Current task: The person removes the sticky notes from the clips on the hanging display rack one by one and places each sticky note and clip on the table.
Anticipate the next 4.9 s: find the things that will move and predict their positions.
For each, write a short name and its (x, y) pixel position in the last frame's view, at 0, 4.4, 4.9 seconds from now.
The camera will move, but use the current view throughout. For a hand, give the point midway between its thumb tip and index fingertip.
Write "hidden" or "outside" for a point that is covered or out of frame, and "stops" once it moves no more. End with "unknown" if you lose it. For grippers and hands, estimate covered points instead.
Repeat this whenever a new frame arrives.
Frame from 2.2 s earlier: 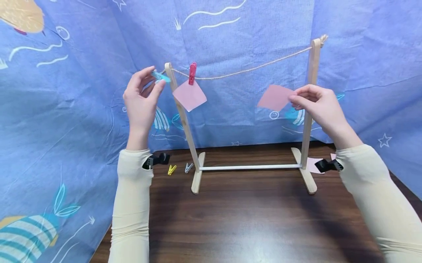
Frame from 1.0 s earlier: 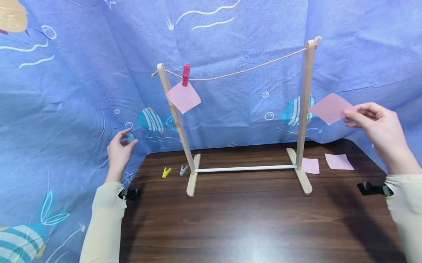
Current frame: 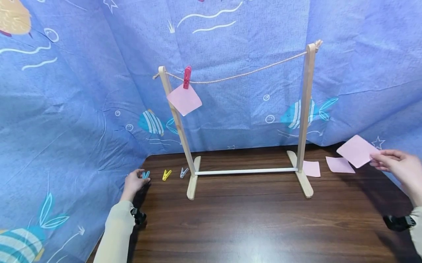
teal clothespin: (146, 175) (150, 181) (148, 184)

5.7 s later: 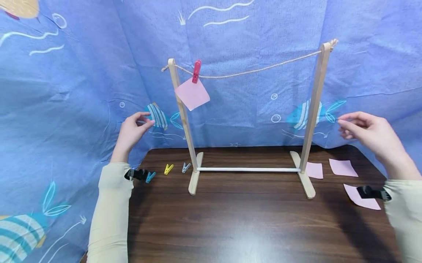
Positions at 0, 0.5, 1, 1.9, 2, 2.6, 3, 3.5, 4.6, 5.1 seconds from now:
red clothespin: (196, 72) (196, 72) (196, 72) (195, 66) (195, 67) (198, 75) (199, 73) (196, 67) (139, 89) (143, 122)
pink sticky note: (193, 94) (193, 94) (193, 94) (196, 95) (197, 95) (208, 92) (208, 89) (217, 96) (275, 108) (306, 128)
left hand: (152, 116) (166, 72) (193, 53) (206, 61) (205, 62) (200, 70) (200, 71) (194, 66) (138, 88) (148, 121)
right hand: (340, 122) (276, 107) (231, 110) (209, 100) (211, 98) (223, 93) (224, 91) (235, 94) (294, 107) (327, 127)

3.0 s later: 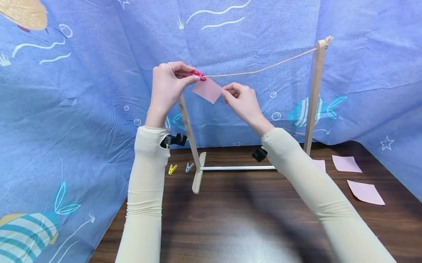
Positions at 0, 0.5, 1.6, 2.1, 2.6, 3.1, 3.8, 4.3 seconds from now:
red clothespin: (198, 75) (195, 69) (141, 92) (146, 124) (154, 148) (153, 167) (151, 185) (152, 191)
pink sticky note: (208, 90) (217, 97) (273, 106) (305, 125) (323, 143) (332, 160) (335, 183) (334, 192)
left hand: (197, 72) (191, 67) (139, 90) (150, 122) (156, 146) (155, 166) (152, 184) (152, 190)
right hand: (222, 91) (232, 93) (291, 104) (325, 123) (339, 138) (348, 157) (351, 178) (350, 187)

